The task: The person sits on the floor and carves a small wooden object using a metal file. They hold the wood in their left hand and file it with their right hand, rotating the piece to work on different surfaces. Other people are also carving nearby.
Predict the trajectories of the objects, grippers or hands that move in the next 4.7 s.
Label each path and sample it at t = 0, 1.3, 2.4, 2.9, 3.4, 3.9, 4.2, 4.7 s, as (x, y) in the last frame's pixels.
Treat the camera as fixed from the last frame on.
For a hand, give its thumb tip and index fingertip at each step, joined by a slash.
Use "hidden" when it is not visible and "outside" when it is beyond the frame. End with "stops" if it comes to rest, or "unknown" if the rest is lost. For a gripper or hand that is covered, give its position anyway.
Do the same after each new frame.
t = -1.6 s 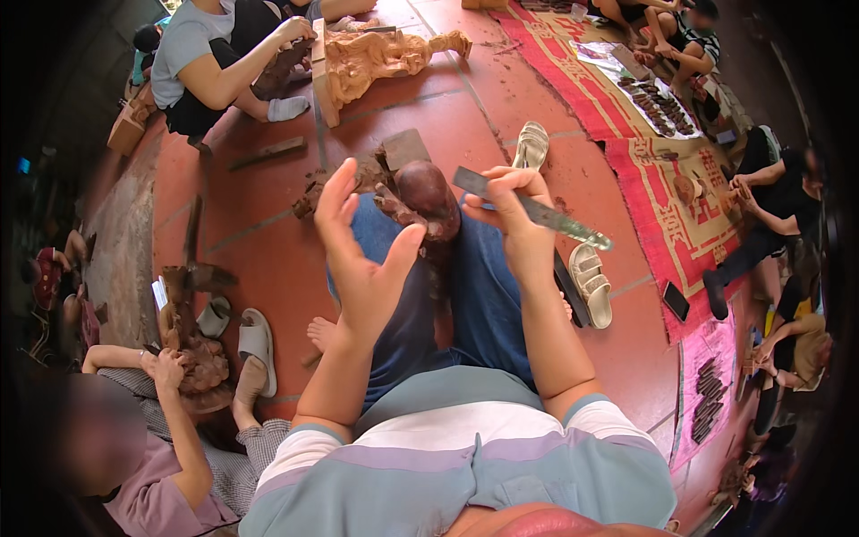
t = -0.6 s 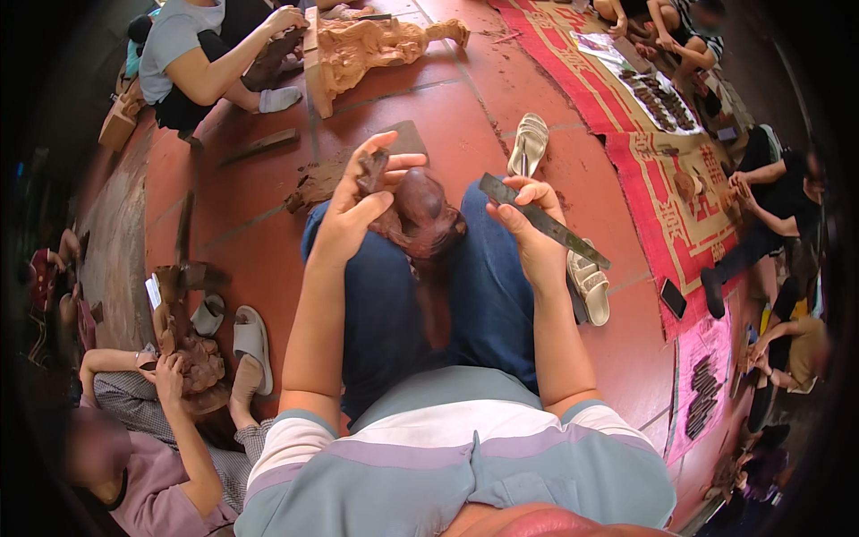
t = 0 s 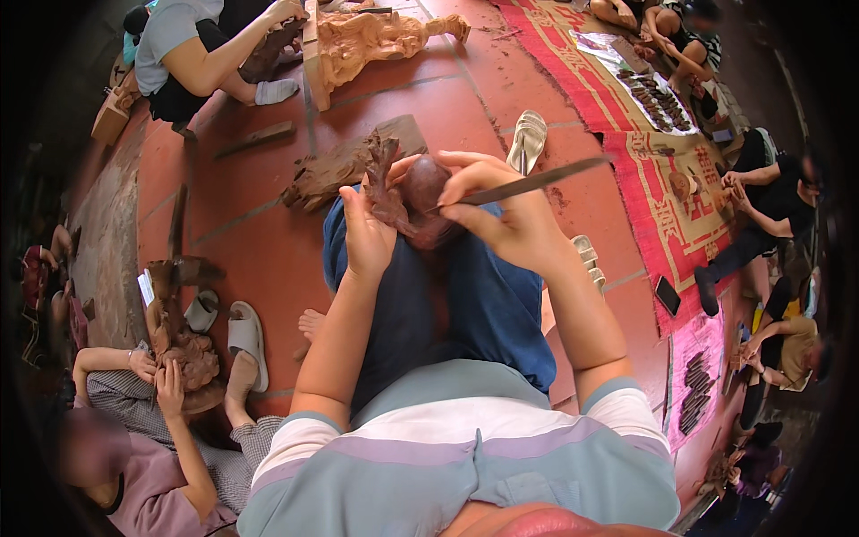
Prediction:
flat metal file: (523, 185) (505, 238) (562, 130) (512, 105) (532, 111) (500, 117) (536, 113) (483, 114)
dark brown wooden figurine: (419, 201) (432, 205) (429, 201) (429, 202) (436, 214) (437, 214) (436, 210) (433, 218)
left hand: (338, 185)/(396, 149) (476, 298)/(487, 299) (390, 198)/(377, 163) (383, 197)/(390, 169) (393, 176)/(416, 156) (392, 176)/(412, 154) (390, 174)/(411, 151) (385, 178)/(403, 156)
right hand: (452, 202)/(454, 191) (475, 214)/(485, 192) (527, 138)/(518, 124) (466, 142)/(466, 131) (477, 137)/(478, 130) (459, 160)/(464, 160) (483, 138)/(490, 141) (440, 165)/(447, 155)

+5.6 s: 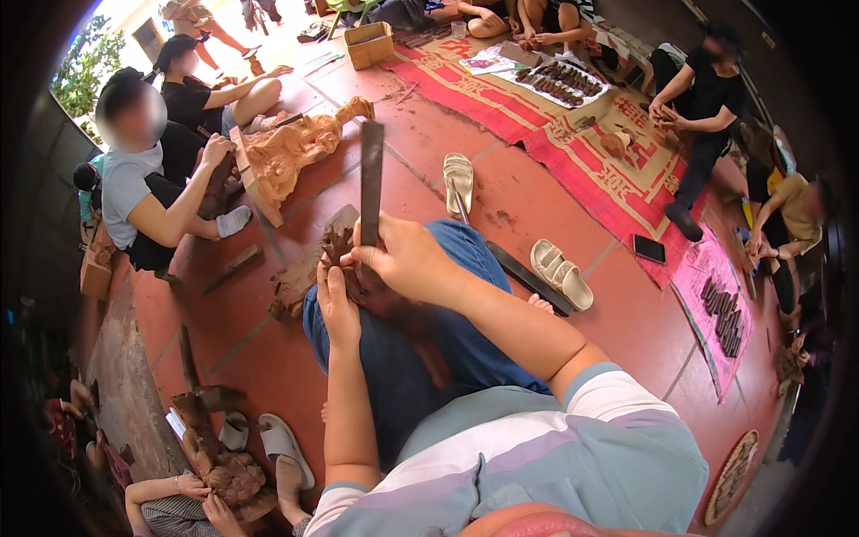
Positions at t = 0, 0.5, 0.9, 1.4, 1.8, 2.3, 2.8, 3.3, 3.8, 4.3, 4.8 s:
flat metal file: (370, 199) (396, 176) (402, 182) (409, 192) (408, 182) (375, 199) (377, 190) (389, 175) (395, 179) (405, 184) (411, 178)
right hand: (360, 246)/(366, 236) (371, 228)/(376, 228) (377, 233)/(382, 226) (373, 236)/(383, 238) (378, 222)/(385, 220) (362, 248)/(367, 243) (361, 243)/(369, 236) (366, 220)/(372, 212) (370, 218)/(375, 220) (380, 224)/(385, 214) (377, 232)/(383, 224)

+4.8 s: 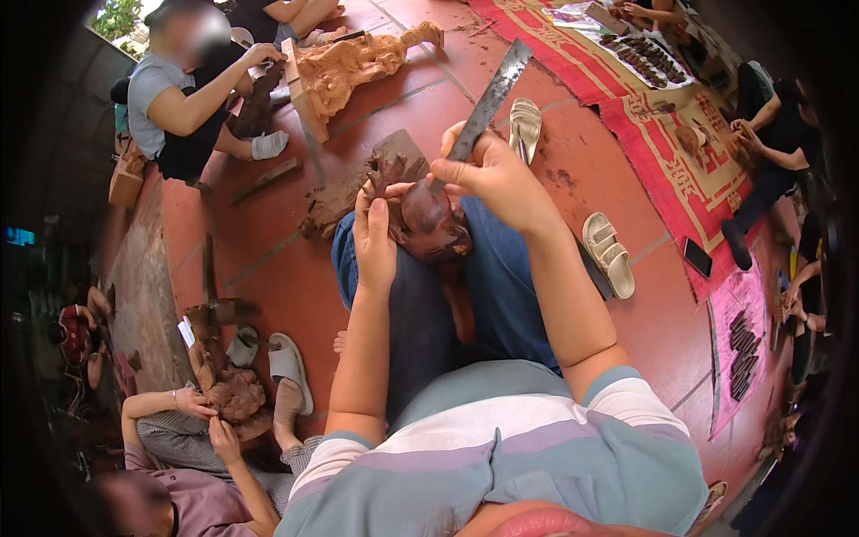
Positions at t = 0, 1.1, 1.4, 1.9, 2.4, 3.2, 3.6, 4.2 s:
flat metal file: (483, 111) (652, 168) (690, 229) (696, 253) (655, 190) (558, 143) (577, 160) (544, 138)
left hand: (375, 199)/(388, 177) (382, 191)/(395, 173) (300, 215)/(306, 188) (280, 319)/(303, 322) (280, 319)/(301, 323) (295, 294)/(302, 284) (389, 237)/(366, 196) (398, 201)/(361, 164)
right hand: (433, 165)/(441, 157) (615, 159)/(617, 152) (657, 209)/(662, 202) (670, 235)/(673, 225) (624, 213)/(621, 201) (524, 158)/(515, 151) (534, 155)/(528, 150) (490, 153)/(489, 148)

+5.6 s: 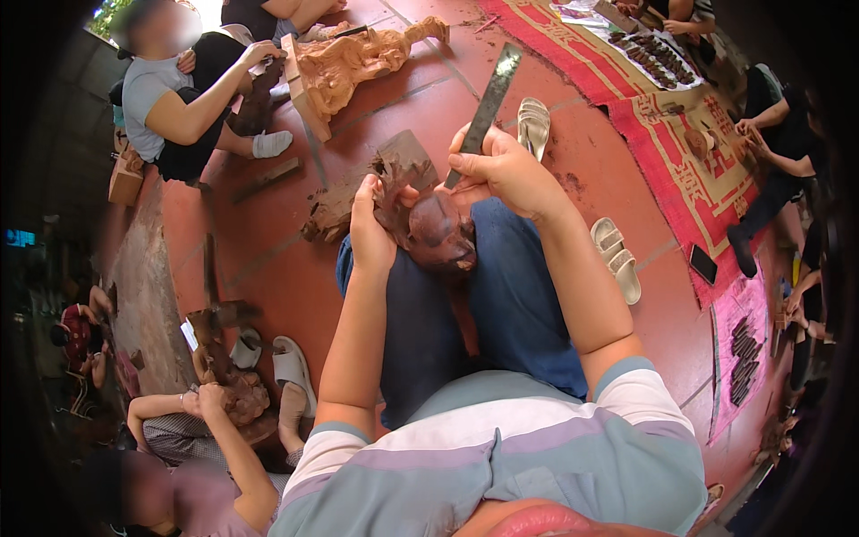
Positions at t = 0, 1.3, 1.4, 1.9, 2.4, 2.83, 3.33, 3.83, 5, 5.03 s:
flat metal file: (485, 115) (498, 128) (484, 129) (491, 128) (497, 124) (492, 129) (486, 135) stops
left hand: (363, 178)/(398, 180) (360, 183)/(408, 188) (360, 183)/(407, 188) (365, 182)/(407, 186) (368, 185)/(411, 190) (184, 532)/outside outside outside outside outside
right hand: (446, 158)/(450, 157) (445, 192)/(451, 188) (445, 191)/(451, 186) (435, 191)/(444, 182) (448, 175)/(454, 166) (461, 159)/(464, 152) (453, 165)/(457, 159) stops

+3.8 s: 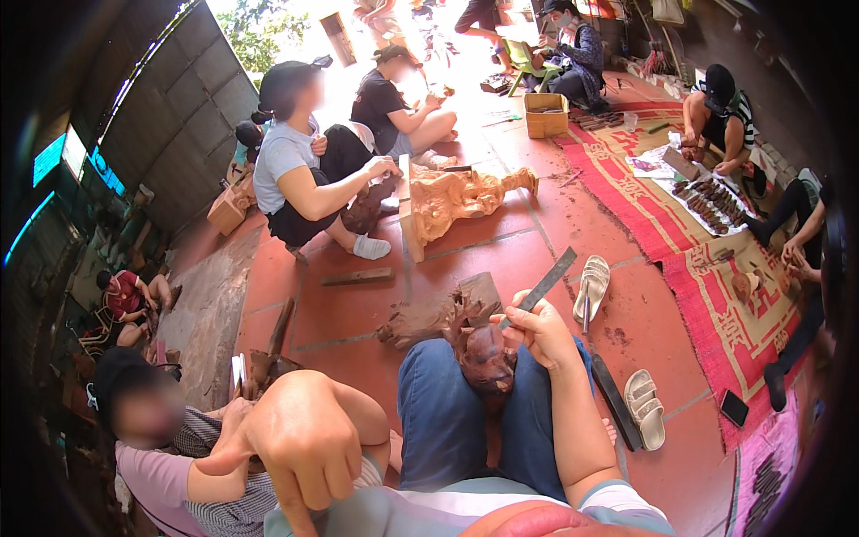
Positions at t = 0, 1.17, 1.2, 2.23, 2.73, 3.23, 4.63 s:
left hand: (188, 471)/outside (212, 489)/(312, 536) (211, 488)/(313, 536) outside/(151, 521) outside outside (477, 300)/(478, 280)

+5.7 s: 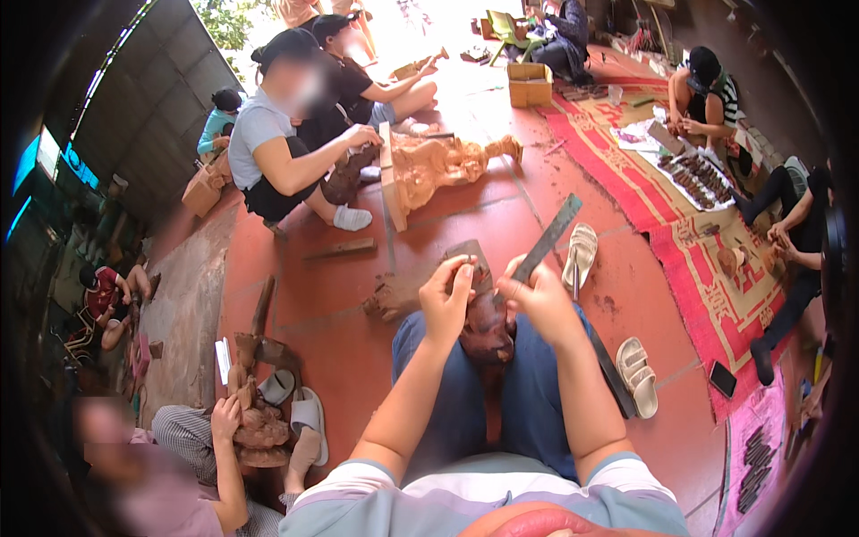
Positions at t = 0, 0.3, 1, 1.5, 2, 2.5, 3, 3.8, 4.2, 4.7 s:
flat metal file: (540, 251) (534, 247) (540, 238) (516, 238) (509, 245) (519, 232) (503, 238) (498, 247) (531, 227) (514, 237)
left hand: (465, 268)/(470, 260) (461, 267)/(464, 258) (463, 265)/(466, 256) (421, 261)/(467, 257) (430, 264)/(469, 264) stops
right hand: (504, 280)/(510, 275) (499, 278)/(505, 276) (499, 273)/(504, 271) (484, 279)/(490, 276) (484, 293)/(489, 285) (487, 281)/(491, 274) (481, 280)/(484, 275) (486, 285)/(489, 279) (494, 273)/(498, 268) (488, 279)/(493, 273)

